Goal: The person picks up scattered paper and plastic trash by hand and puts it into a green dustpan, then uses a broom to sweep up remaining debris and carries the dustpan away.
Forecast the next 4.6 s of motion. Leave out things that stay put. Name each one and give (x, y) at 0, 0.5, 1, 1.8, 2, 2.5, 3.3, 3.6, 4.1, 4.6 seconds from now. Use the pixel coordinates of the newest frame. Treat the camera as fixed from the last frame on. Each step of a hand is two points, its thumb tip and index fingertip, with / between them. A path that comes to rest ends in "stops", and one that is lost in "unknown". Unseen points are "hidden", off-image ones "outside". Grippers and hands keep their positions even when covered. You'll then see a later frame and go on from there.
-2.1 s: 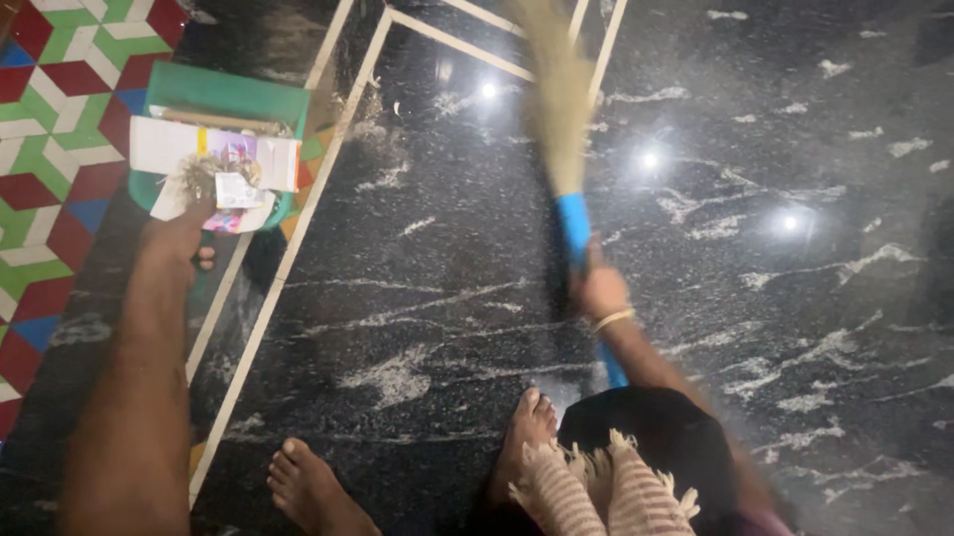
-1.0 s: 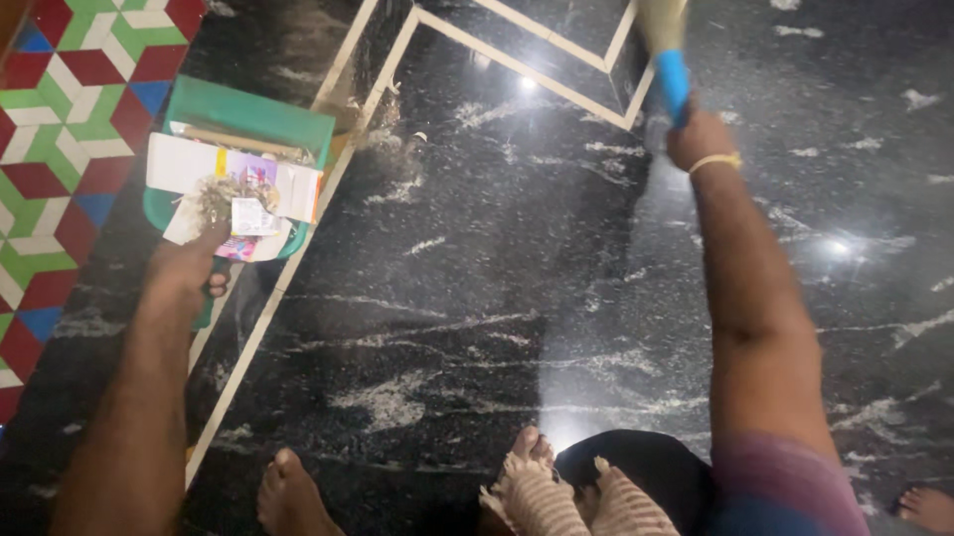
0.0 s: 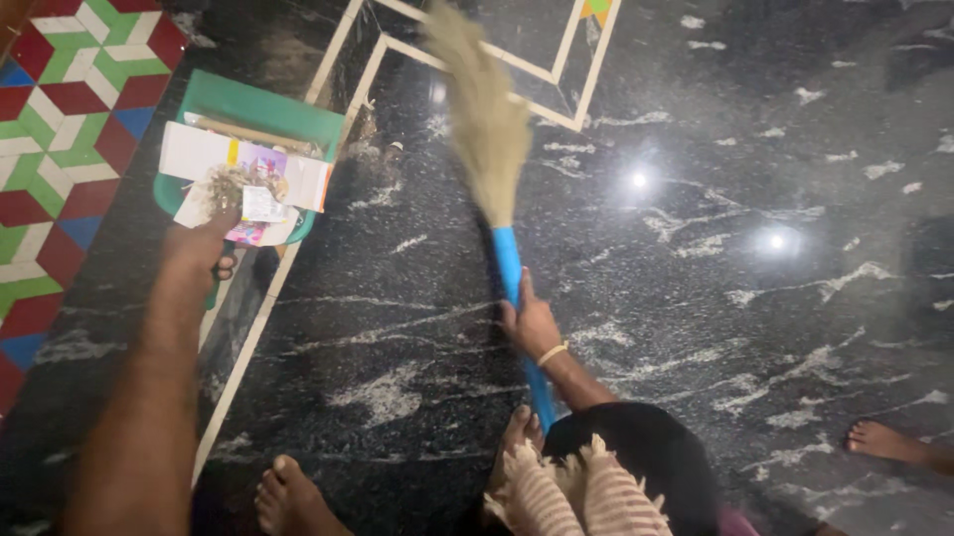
green dustpan with paper trash: (249, 159) (220, 175) (192, 145) (169, 148) (158, 159) (119, 173) (139, 169) (188, 160) (156, 189) (125, 207)
grass broom with blue handle: (502, 232) (592, 243) (591, 268) (617, 342) (614, 319) (616, 310) (624, 243) (503, 255) (508, 112) (392, 59)
left hand: (241, 211)/(237, 218) (212, 225)/(200, 226) (189, 205)/(176, 215) (169, 196)/(163, 201) (159, 208)/(147, 222) (119, 222)/(102, 227) (134, 223)/(126, 228) (182, 215)/(181, 220) (155, 237)/(153, 256) (118, 258)/(59, 255)
right hand: (516, 304)/(540, 270) (579, 308)/(612, 279) (588, 342)/(610, 309) (636, 406)/(647, 367) (646, 383)/(650, 361) (672, 320)/(655, 296) (637, 308)/(657, 272) (517, 326)/(534, 287) (541, 177)/(555, 127) (444, 114)/(437, 67)

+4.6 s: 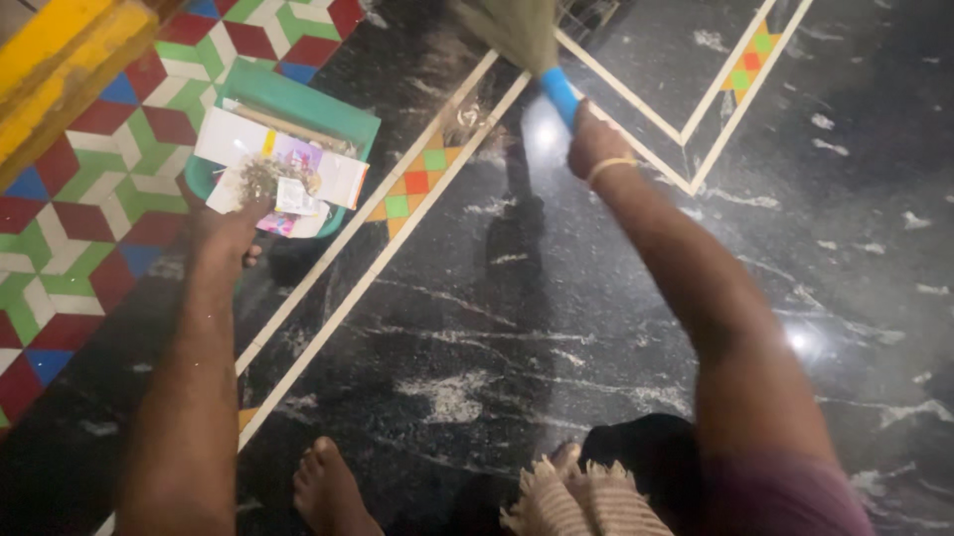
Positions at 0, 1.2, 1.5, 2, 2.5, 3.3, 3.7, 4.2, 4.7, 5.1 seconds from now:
green dustpan with paper trash: (283, 149) (306, 170) (312, 189) (338, 173) (350, 157) (344, 159) (363, 140) (359, 138) (341, 138) (320, 160)
grass broom with blue handle: (552, 77) (588, 7) (606, 32) (635, 61) (678, 137) (717, 231) (698, 241) (620, 273) (831, 379) (779, 201)
left hand: (266, 196)/(212, 177) (289, 222)/(281, 237) (298, 246)/(285, 260) (317, 225)/(305, 237) (331, 212)/(319, 218) (329, 207)/(310, 217) (344, 189)/(329, 191) (343, 187)/(326, 170) (326, 186)/(307, 188) (310, 207)/(288, 201)
right hand: (582, 142)/(590, 97) (610, 101)/(632, 43) (628, 128)/(639, 73) (661, 148)/(662, 96) (698, 209)/(711, 157) (695, 297)/(725, 271) (684, 316)/(710, 286) (619, 344)/(635, 317) (763, 378)/(773, 375) (740, 270)/(749, 264)

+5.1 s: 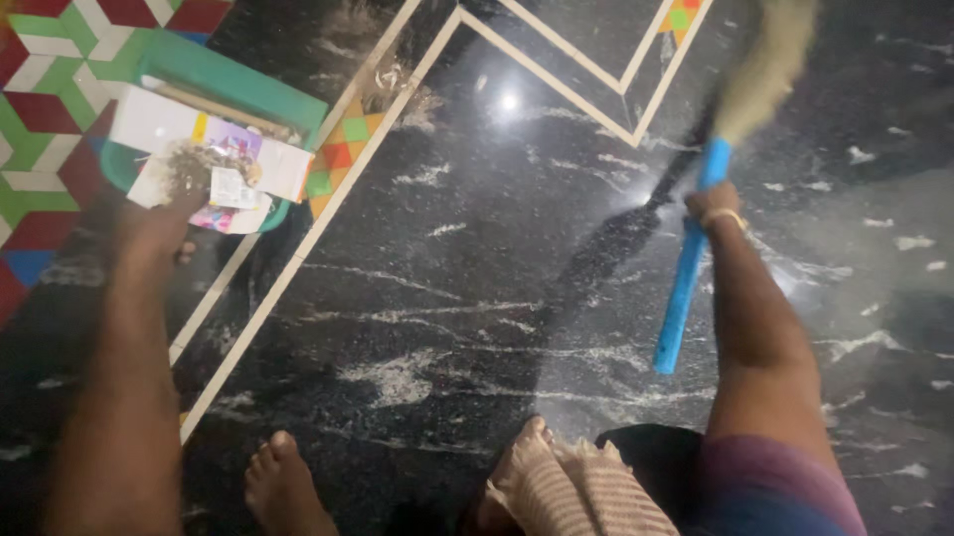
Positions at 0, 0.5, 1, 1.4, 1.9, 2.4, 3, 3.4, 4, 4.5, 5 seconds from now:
green dustpan with paper trash: (213, 136) (217, 108) (237, 114) (148, 104) (102, 95) (68, 94) (85, 87) (132, 129) (55, 146) (9, 179) outside
grass broom with blue handle: (720, 144) (596, 206) (598, 270) (505, 194) (488, 115) (449, 17) (515, 15) outside outside (352, 14) (317, 74)
left hand: (206, 189)/(184, 185) (202, 175)/(185, 167) (220, 169)/(211, 173) (137, 169)/(118, 179) (94, 160)/(96, 175) (65, 170)/(68, 191) (88, 156)/(81, 178) (120, 198)/(114, 210) (63, 220)/(48, 225) (23, 246)/(20, 264) outside
right hand: (686, 219)/(695, 212) (605, 285)/(621, 253) (570, 337)/(603, 324) (511, 279)/(520, 267) (527, 193)/(537, 159) (479, 91)/(493, 48) (567, 119)/(578, 45) (431, 6)/outside (390, 40)/outside (425, 116)/(408, 47) (394, 148)/(366, 89)

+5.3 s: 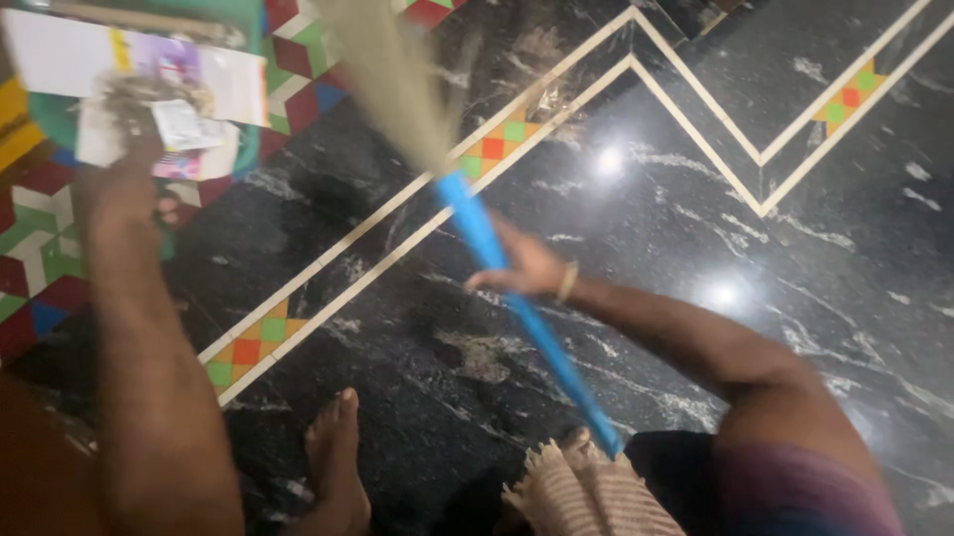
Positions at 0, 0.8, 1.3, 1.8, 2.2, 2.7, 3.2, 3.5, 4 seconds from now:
green dustpan with paper trash: (142, 74) (144, 58) (170, 66) (192, 70) (217, 98) (289, 118) (334, 146) (376, 158) (407, 157)
grass broom with blue handle: (450, 180) (411, 179) (446, 154) (402, 118) (480, 33) (634, 53) (681, 84) (709, 139) (715, 191)
left hand: (139, 112)/(136, 145) (141, 106)/(141, 127) (182, 116)/(172, 121) (202, 129)/(191, 146) (217, 156)/(202, 158) (274, 172)/(262, 181) (312, 190)/(299, 196) (352, 195)/(337, 202) (382, 190)/(368, 197)
right hand: (478, 288)/(481, 209) (437, 249)/(429, 231) (452, 198)/(453, 201) (412, 161)/(414, 175) (477, 68)/(474, 92) (627, 82)/(647, 62) (726, 128)/(720, 92) (737, 190)/(729, 142) (720, 256)/(737, 208)

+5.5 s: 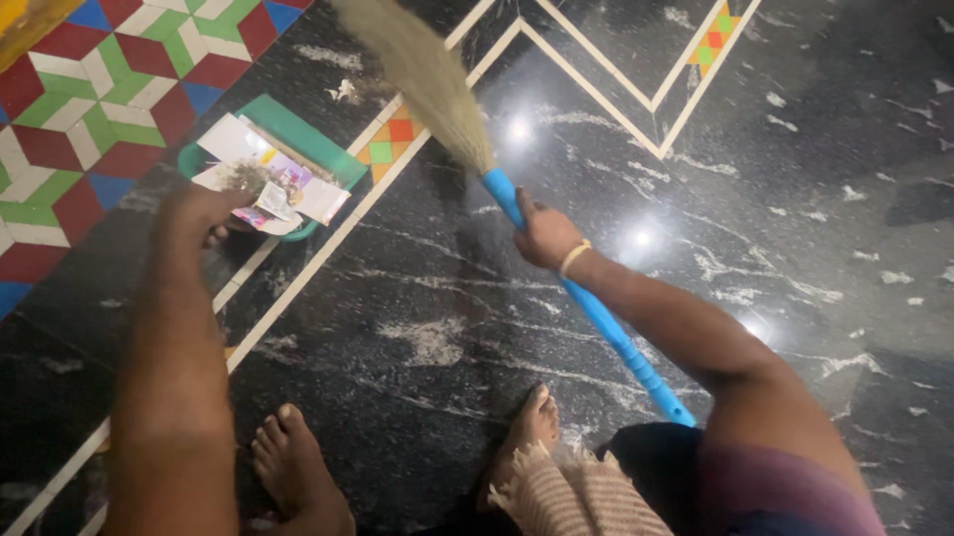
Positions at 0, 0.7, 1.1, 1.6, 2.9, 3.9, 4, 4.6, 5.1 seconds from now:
green dustpan with paper trash: (274, 170) (295, 169) (302, 166) (300, 163) (318, 166) (318, 178) (317, 183) (314, 191) (308, 196)
grass broom with blue handle: (493, 177) (491, 203) (537, 153) (530, 194) (511, 180) (539, 231) (543, 189) (558, 228) (524, 286)
left hand: (252, 195)/(238, 213) (283, 191)/(267, 211) (284, 193)/(266, 210) (288, 180)/(196, 159) (295, 196)/(309, 122) (305, 208)/(283, 155) (304, 213)/(298, 144) (300, 221)/(276, 164) (296, 226)/(290, 150)
right hand: (527, 230)/(527, 186) (518, 263)/(517, 217) (559, 208)/(566, 163) (561, 248)/(560, 205) (542, 232)/(534, 181) (578, 285)/(570, 228) (580, 247)/(575, 189) (593, 276)/(586, 222) (574, 332)/(551, 283)

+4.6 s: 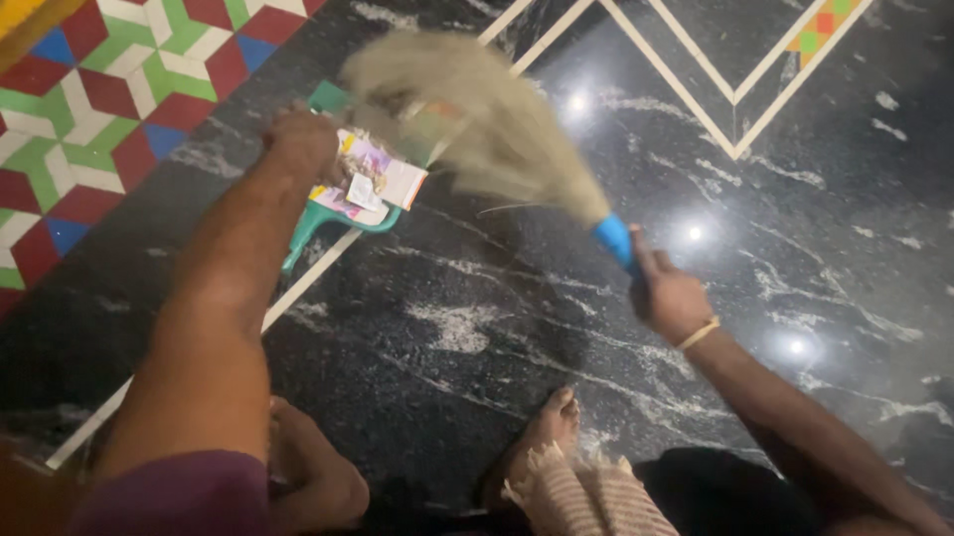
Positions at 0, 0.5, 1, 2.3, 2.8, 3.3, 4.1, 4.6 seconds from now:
green dustpan with paper trash: (358, 158) (350, 163) (344, 171) (346, 175) (335, 187) (330, 191) (334, 183) (339, 184)
grass broom with blue handle: (608, 226) (562, 283) (557, 181) (567, 274) (578, 263) (576, 258) (622, 212) (618, 203)
left hand: (340, 188)/(322, 126) (336, 193)/(336, 113) (331, 205)/(330, 121) (331, 206)/(329, 125) (319, 220)/(318, 137) (312, 223)/(316, 140) (321, 213)/(324, 121) (344, 158)/(334, 167)
right hand: (639, 284)/(641, 224) (609, 339)/(592, 284) (602, 227)/(583, 178) (607, 324)/(597, 271) (615, 311)/(607, 261) (613, 307)/(605, 254) (628, 275)/(647, 226) (628, 268)/(641, 219)

